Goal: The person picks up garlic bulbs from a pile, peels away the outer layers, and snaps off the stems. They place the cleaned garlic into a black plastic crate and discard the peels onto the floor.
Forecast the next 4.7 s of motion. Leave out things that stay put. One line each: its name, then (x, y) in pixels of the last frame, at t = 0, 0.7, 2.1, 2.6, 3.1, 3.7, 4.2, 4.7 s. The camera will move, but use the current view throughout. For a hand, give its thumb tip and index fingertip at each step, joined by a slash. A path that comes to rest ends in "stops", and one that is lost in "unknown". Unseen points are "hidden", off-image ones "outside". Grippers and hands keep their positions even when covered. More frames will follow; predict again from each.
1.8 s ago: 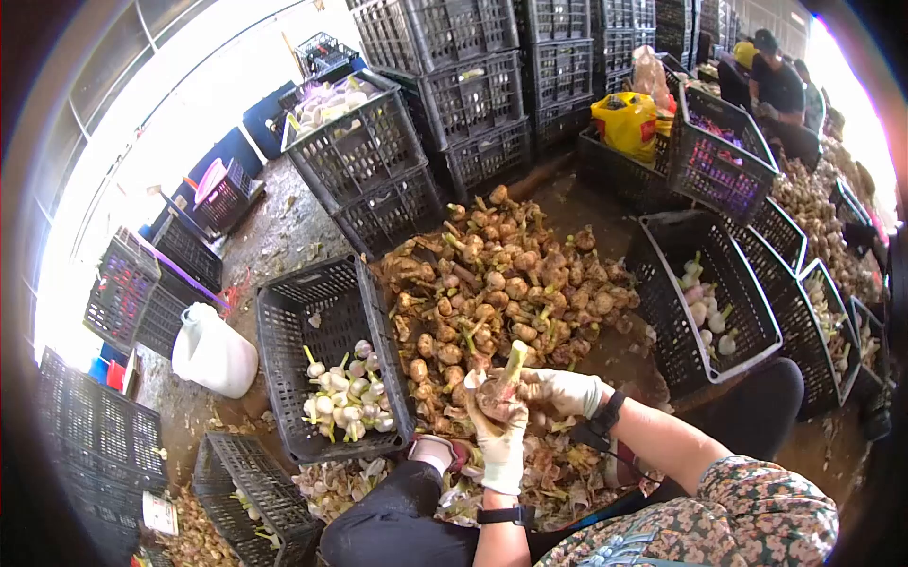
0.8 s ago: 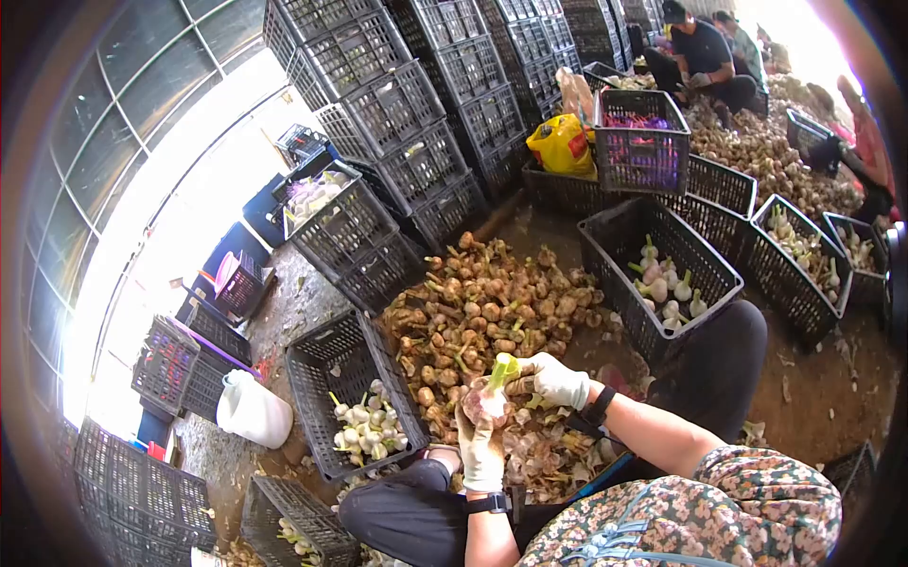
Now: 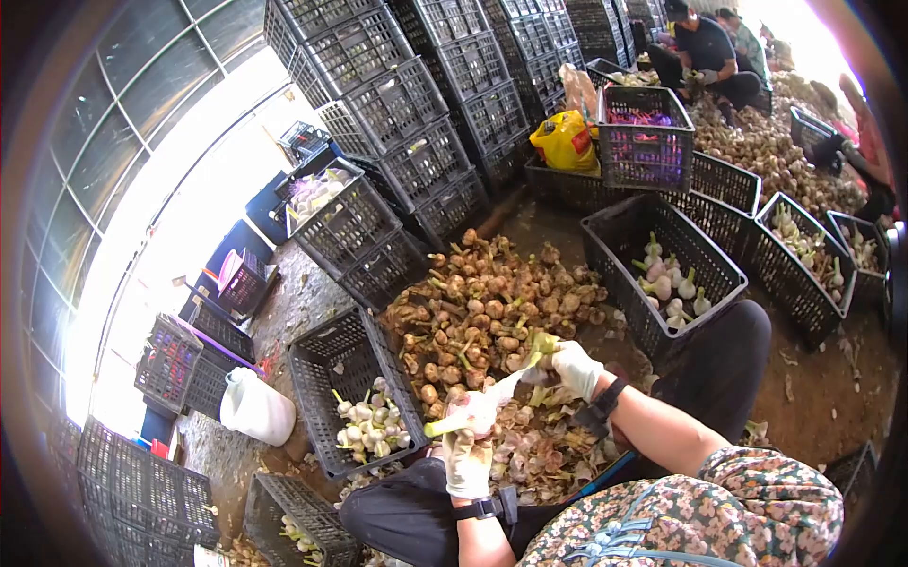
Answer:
large garlic bulb with green stem: (472, 415) (477, 412) (484, 410) (492, 404) (502, 405) (507, 394) (519, 401) (503, 405)
small peeling knife: (533, 376) hidden (508, 400) hidden hidden hidden (530, 411) (530, 408)
left hand: (471, 431)/(454, 397) (503, 417)/(458, 394) (491, 422)/(451, 402) (448, 419)/(466, 403) (492, 444)/(462, 405) (497, 420)/(473, 397) (485, 407)/(479, 405) (438, 416)/(446, 404)
right hand: (533, 366)/(520, 361) (496, 411)/(477, 384) (503, 410)/(489, 405) (493, 406)/(483, 396) (493, 383)/(491, 386) (506, 397)/(492, 384) (512, 409)/(507, 366) (519, 405)/(510, 409)

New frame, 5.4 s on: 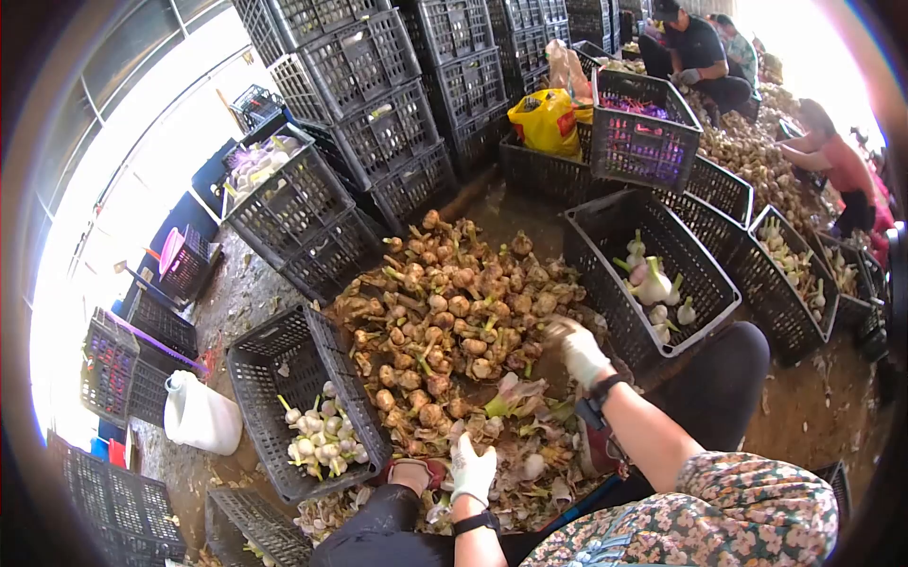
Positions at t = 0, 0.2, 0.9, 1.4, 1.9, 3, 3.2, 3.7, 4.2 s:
garlic bulb with green stem: hidden (516, 357) (463, 430) (458, 448) (459, 459) (481, 464) (502, 444) (499, 440) (492, 416)
left hand: (492, 447)/(466, 433) (489, 431)/(465, 420) (485, 432)/(451, 419) (480, 449)/(439, 441) (469, 455)/(433, 439) (486, 466)/(462, 446) (491, 462)/(477, 449) (448, 446)/(458, 440) (471, 431)/(461, 426)
right hand: (551, 327)/(548, 315) (530, 360)/(523, 344) (459, 417)/(458, 416) (476, 452)/(466, 447) (473, 454)/(464, 441) (511, 444)/(491, 426) (507, 444)/(490, 430) (513, 456)/(490, 428) (506, 430)/(489, 398)

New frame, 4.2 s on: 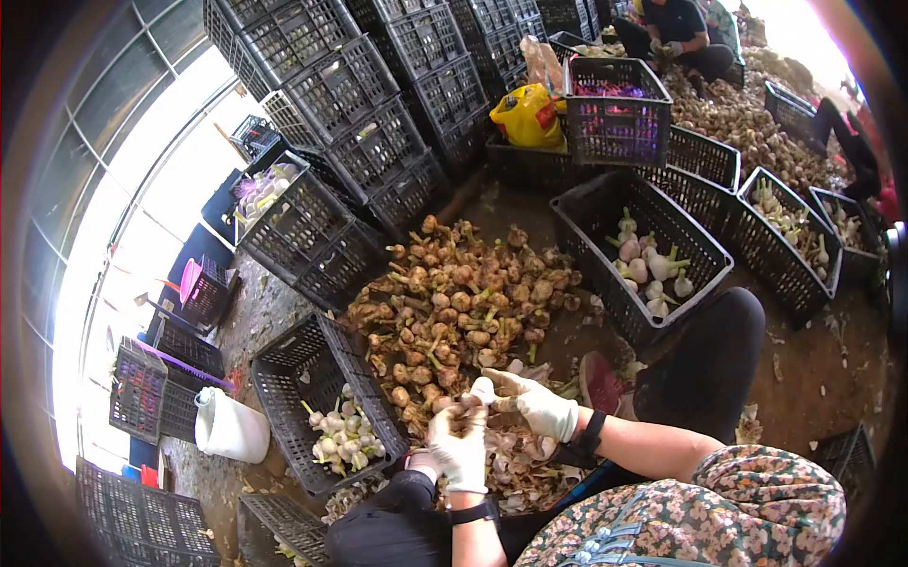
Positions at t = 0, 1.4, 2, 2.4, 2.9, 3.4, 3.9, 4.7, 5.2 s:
garlic bulb with green stem: (482, 393) (505, 363) (540, 314) hidden hidden hidden hidden hidden hidden
garlic bulb with green stem: hidden hidden hidden (530, 346) (455, 398) (437, 433) (433, 440) (459, 441) (464, 449)
small peeling knife: (502, 405) hidden hidden hidden hidden (462, 423) hidden hidden hidden
left hand: (465, 408)/(456, 405) (485, 392)/(465, 376) (465, 415)/(453, 411) (474, 410)/(445, 409) (471, 402)/(443, 389) (461, 429)/(423, 418) (431, 446)/(409, 433) (470, 445)/(440, 424) (494, 448)/(443, 418)
right hand: (492, 403)/(479, 377) (522, 364)/(512, 368) (542, 333)/(532, 330) (541, 358)/(527, 347) (464, 375)/(455, 377) (446, 426)/(440, 422) (460, 431)/(439, 422) (483, 406)/(476, 406) (493, 440)/(443, 419)

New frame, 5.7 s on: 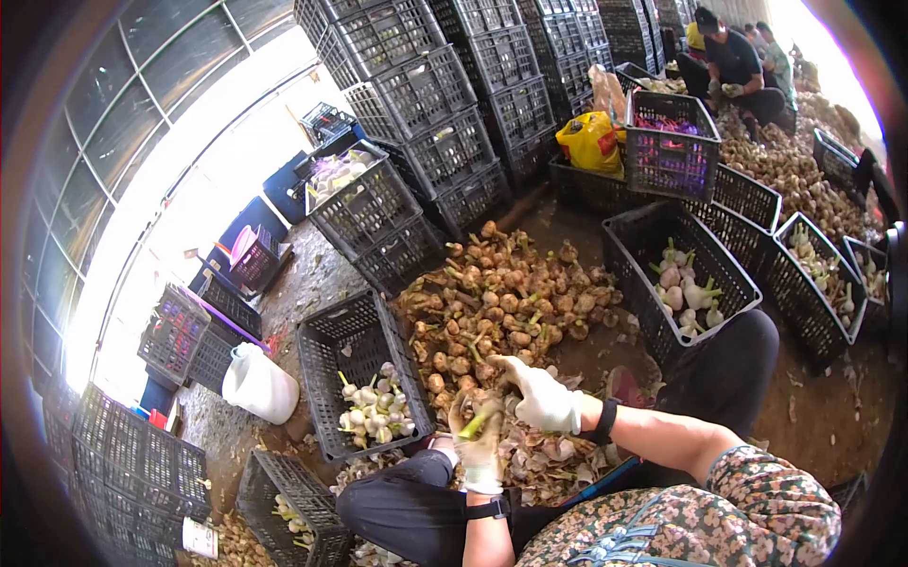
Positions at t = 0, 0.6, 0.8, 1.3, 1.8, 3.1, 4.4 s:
garlic bulb with green stem: (482, 418) (481, 413) (478, 412) (477, 411) (510, 403) hidden hidden
left hand: (502, 413)/(471, 392) (472, 406)/(462, 389) (480, 400)/(467, 386) (472, 403)/(464, 401) (479, 399)/(486, 389) (513, 390)/(486, 372) (521, 395)/(484, 373)
right hand: (516, 401)/(492, 355) (519, 400)/(505, 356) (510, 413)/(491, 372) (505, 408)/(493, 364) (523, 385)/(511, 389) (518, 362)/(509, 365) (541, 393)/(519, 379)

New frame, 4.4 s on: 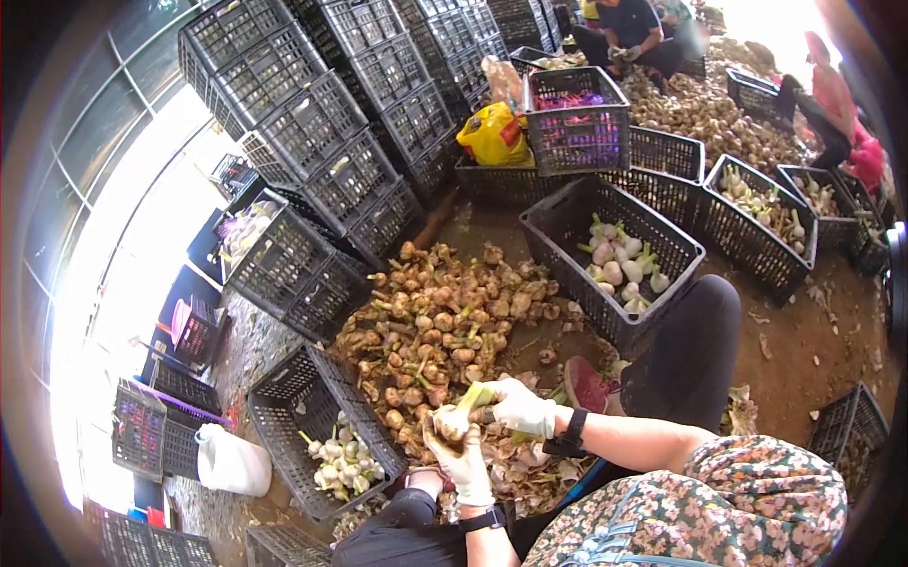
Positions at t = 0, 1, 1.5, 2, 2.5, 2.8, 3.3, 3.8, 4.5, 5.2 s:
garlic bulb with green stem: (453, 421) (450, 436) (470, 424) (458, 424) (455, 398) (437, 421) (676, 162) (534, 283) (544, 285) hidden
small peeling knife: (481, 415) (488, 426) (492, 432) hidden hidden hidden (697, 187) hidden hidden hidden
left hand: (472, 425)/(428, 412) (464, 442)/(425, 424) (455, 438)/(446, 430) (402, 436)/(414, 424) (447, 404)/(437, 392) (385, 412)/(391, 405) (469, 387)/(456, 388) (518, 312)/(507, 305) (516, 302)/(519, 302) (499, 342)/(488, 337)
right hand: (491, 418)/(464, 410) (475, 421)/(462, 399) (468, 435)/(461, 404) (478, 429)/(461, 421) (476, 411)/(461, 403) (463, 428)/(441, 437) (689, 173)/(681, 160) (552, 287)/(538, 285) (562, 285)/(552, 296) (617, 240)/(617, 225)

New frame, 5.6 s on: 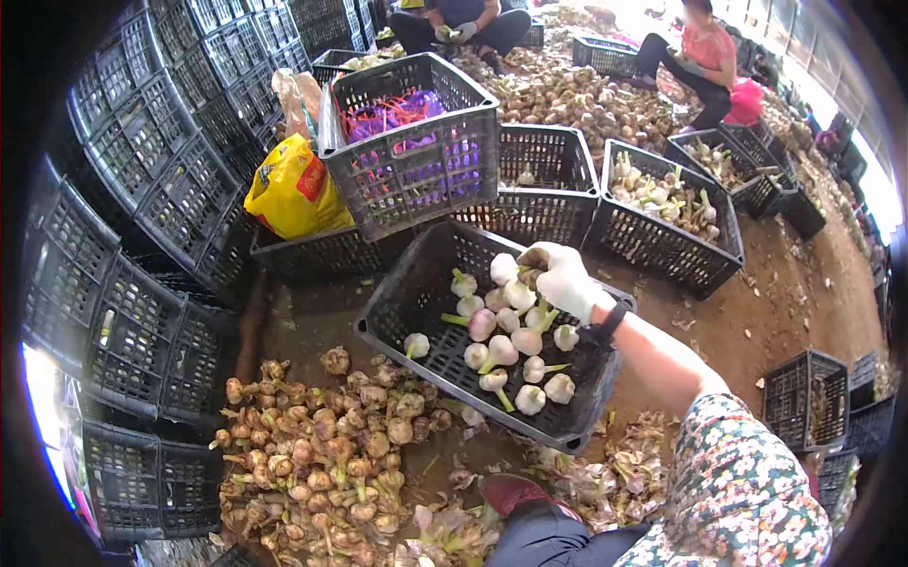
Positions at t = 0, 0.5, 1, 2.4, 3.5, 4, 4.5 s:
small peeled garlic bulb: (505, 269) outside hidden outside hidden hidden hidden
small peeled garlic bulb: (566, 337) (566, 337) (561, 342) outside hidden hidden hidden
left hand: (424, 554)/(402, 545) outside (447, 554)/(458, 524) outside outside outside outside
right hand: (526, 276)/(521, 265) outside (565, 383)/(556, 377) unknown

